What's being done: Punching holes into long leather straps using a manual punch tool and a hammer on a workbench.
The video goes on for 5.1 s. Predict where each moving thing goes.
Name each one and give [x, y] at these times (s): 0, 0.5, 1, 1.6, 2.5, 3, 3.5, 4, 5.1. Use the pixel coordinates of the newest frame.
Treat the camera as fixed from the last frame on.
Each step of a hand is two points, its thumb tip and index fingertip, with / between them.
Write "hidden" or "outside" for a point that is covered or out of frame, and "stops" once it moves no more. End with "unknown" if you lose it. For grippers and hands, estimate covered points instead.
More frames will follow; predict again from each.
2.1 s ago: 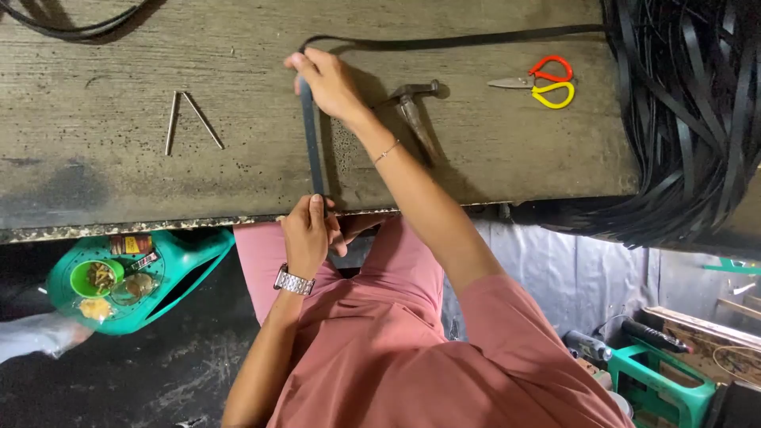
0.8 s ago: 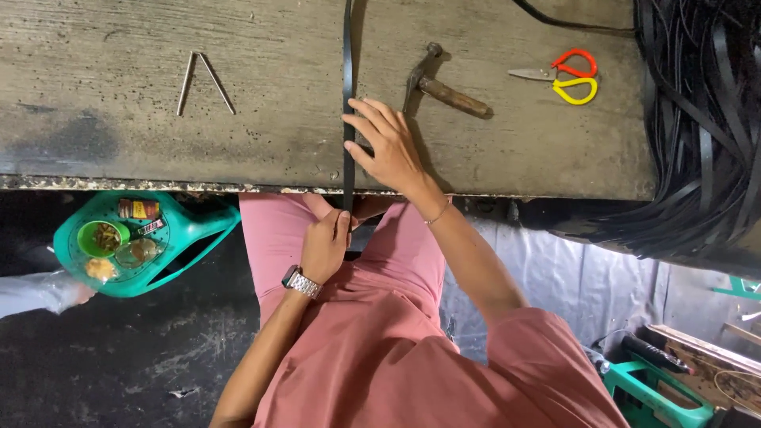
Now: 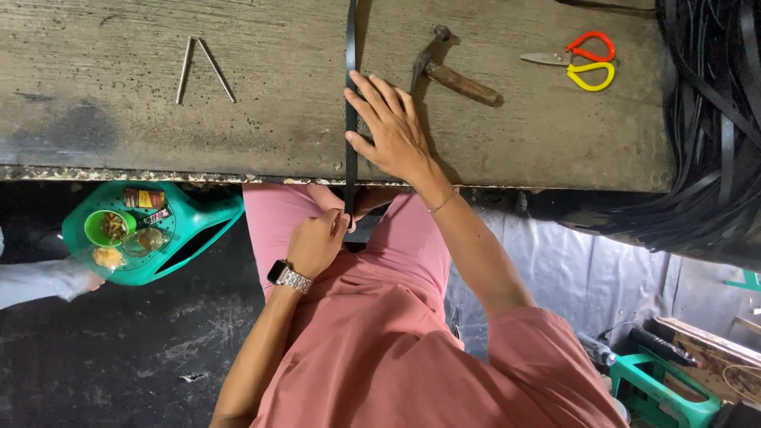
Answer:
long black leather strap: [351, 71] [340, 60] [348, 65] [360, 71] [363, 80] [359, 79] stops
thin metal hole punch: [216, 70] [216, 70] [232, 64] [307, 82] [344, 110] [343, 115] [350, 121] stops
left hand: [343, 219]/[338, 227] [236, 100]/[213, 97] [232, 55]/[230, 99] [317, 96]/[306, 76] [351, 114]/[347, 112] [353, 118]/[348, 117] [359, 130]/[352, 131] [355, 123]/[349, 120] [354, 124]/[352, 130]
right hand: [347, 132]/[346, 91] [335, 128]/[333, 89] [335, 164]/[342, 92] [354, 158]/[356, 96] [354, 146]/[359, 93] [356, 164]/[357, 95] [356, 171]/[359, 92] [353, 162]/[357, 96] [355, 162]/[355, 96]

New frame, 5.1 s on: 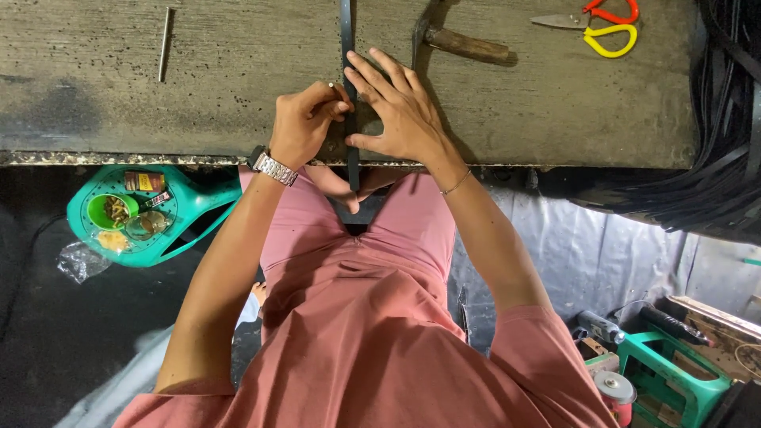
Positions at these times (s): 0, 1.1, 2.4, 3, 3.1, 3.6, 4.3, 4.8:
wooden-handled hammer: [457, 43] [457, 43] [562, 135] [454, 42] stops
thin metal hole punch: [339, 97] [343, 96] [353, 102] [353, 101] [353, 99] [344, 93] [336, 67] [339, 73]
left hand: [343, 99]/[341, 106] [337, 102]/[337, 108] [350, 103]/[352, 105] [348, 108]/[353, 99] [353, 113]/[355, 98] [336, 96]/[348, 97] [342, 66]/[340, 74] [343, 72]/[342, 83]
right hand: [348, 141]/[344, 68] [349, 142]/[346, 70] [521, 168]/[513, 137] [446, 67]/[469, 36] [409, 86]/[406, 57] [354, 127]/[355, 93] [350, 132]/[351, 75] [351, 133]/[348, 74]

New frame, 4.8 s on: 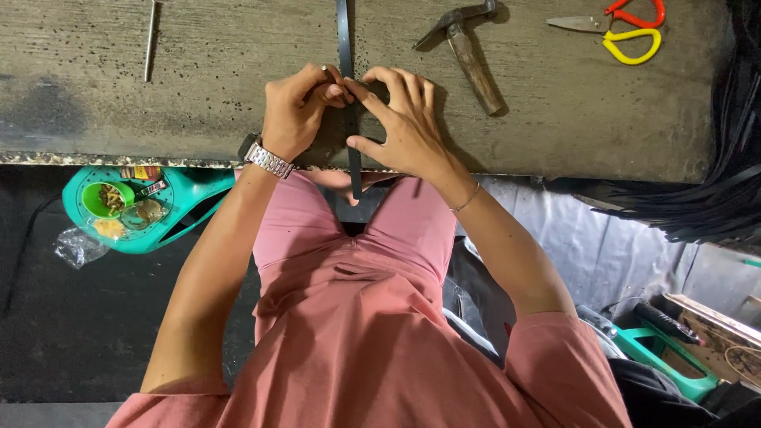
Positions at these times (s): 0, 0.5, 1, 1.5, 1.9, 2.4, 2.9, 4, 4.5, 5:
wooden-handled hammer: [466, 53] [466, 53] [452, 67] [384, 106] [481, 44] [463, 48] stops
thin metal hole punch: [335, 81] [344, 88] [351, 96] [349, 104] [349, 97] [327, 67] [326, 59] [331, 58] [338, 63] [341, 71]
left hand: [340, 81]/[339, 91] [347, 93]/[342, 92] [352, 99]/[347, 98] [335, 96]/[341, 108] [350, 99]/[344, 100] [325, 74]/[334, 92] [334, 61]/[336, 70] [330, 63]/[336, 74] [338, 71]/[346, 70] [340, 76]/[343, 86]
right hand: [347, 141]/[345, 80] [348, 139]/[352, 84] [440, 93]/[453, 86] [396, 134]/[419, 135] [474, 65]/[496, 47] [346, 112]/[348, 83] [347, 115]/[346, 63] [347, 117]/[345, 67] [347, 118]/[347, 68] [415, 65]/[428, 31]

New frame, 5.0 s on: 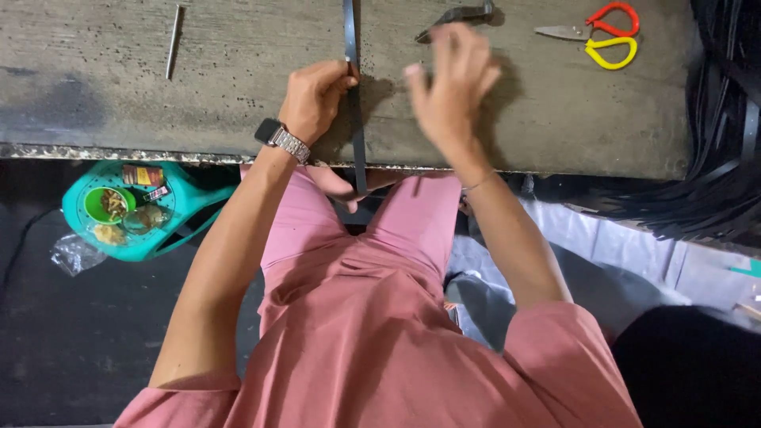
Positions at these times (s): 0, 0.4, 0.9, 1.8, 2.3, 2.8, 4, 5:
long black leather strap: [351, 43] [351, 43] [351, 43] [351, 43] [354, 53] [356, 69] stops
wooden-handled hammer: [463, 36] [452, 50] [401, 67] [456, 52] stops
thin metal hole punch: [351, 68] [355, 72] [359, 74] [360, 76] [310, 48] [336, 88] [344, 83] [355, 91]
left hand: [349, 72]/[352, 82] [353, 76]/[355, 82] [356, 76]/[354, 80] [360, 85]/[358, 76] [318, 52]/[322, 59] [344, 91]/[341, 98] [350, 88]/[349, 95] [354, 96]/[355, 101]
right hand: [418, 64]/[430, 33] [439, 74]/[450, 72] [399, 90]/[416, 95] [358, 95]/[370, 94] [350, 119]/[353, 87] [355, 153]/[360, 112] [347, 143]/[353, 84] [364, 125]/[376, 77]

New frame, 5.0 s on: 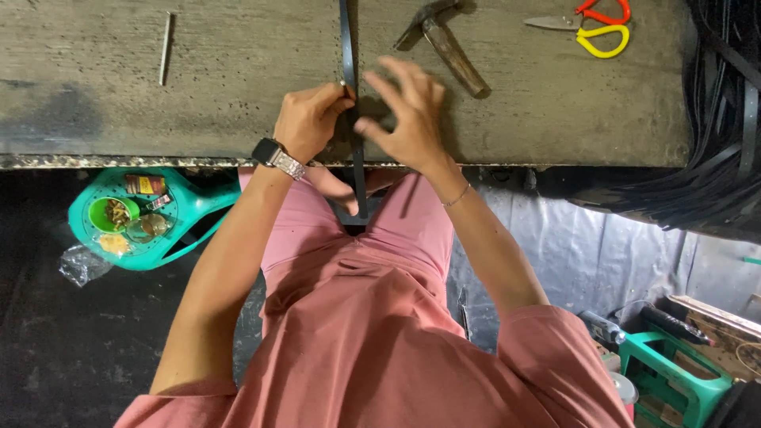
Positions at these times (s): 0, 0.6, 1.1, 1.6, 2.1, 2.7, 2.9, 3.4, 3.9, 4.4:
wooden-handled hammer: [446, 45] [426, 62] [508, 112] [525, 91] [423, 88] [447, 67] stops
thin metal hole punch: [346, 92] [355, 95] [355, 97] [356, 100] [355, 96] [354, 99] [344, 89] [338, 97] [323, 88] [341, 92]
left hand: [345, 97]/[347, 102] [345, 98]/[350, 105] [347, 99]/[349, 106] [351, 102]/[349, 104] [351, 103]/[350, 100] [353, 104]/[354, 99] [346, 95]/[343, 98] [335, 93]/[341, 102] [327, 84]/[329, 92] [344, 95]/[341, 102]
right hand: [356, 124]/[366, 77] [428, 97]/[442, 93] [476, 148]/[526, 119] [491, 137]/[497, 120] [423, 122]/[438, 112] [353, 110]/[355, 98] [351, 117]/[351, 96] [345, 125]/[343, 92] [349, 148]/[352, 104] [349, 148]/[352, 96]

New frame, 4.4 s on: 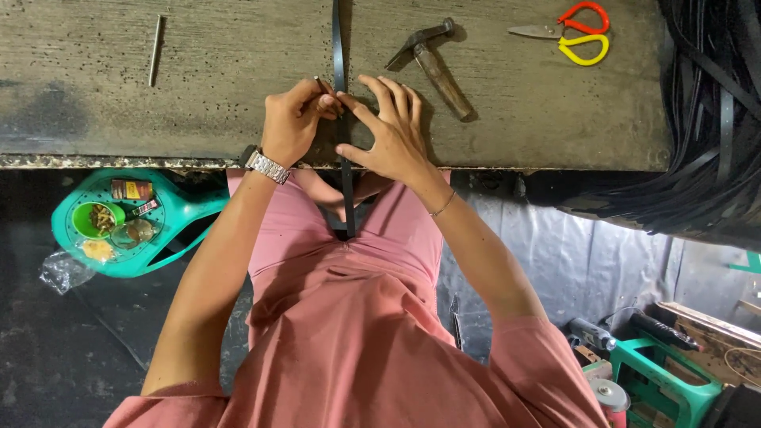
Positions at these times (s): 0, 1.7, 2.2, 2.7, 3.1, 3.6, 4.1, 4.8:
wooden-handled hammer: [435, 69] [423, 94] [388, 99] [385, 99] [424, 64] [430, 73] stops
thin metal hole punch: [328, 93] [344, 106] [344, 106] [346, 102] [346, 106] [338, 98] [302, 57] [328, 79]
left hand: [331, 95]/[329, 102] [343, 109]/[341, 109] [345, 107]/[340, 112] [344, 107]/[344, 107] [346, 111]/[345, 108] [338, 92]/[337, 97] [311, 61]/[318, 69] [325, 80]/[331, 86]
right hand: [337, 149]/[340, 97] [417, 123]/[423, 120] [427, 142]/[425, 154] [392, 129]/[409, 144] [420, 92]/[428, 65] [339, 125]/[353, 114] [335, 127]/[342, 84] [338, 128]/[345, 87]

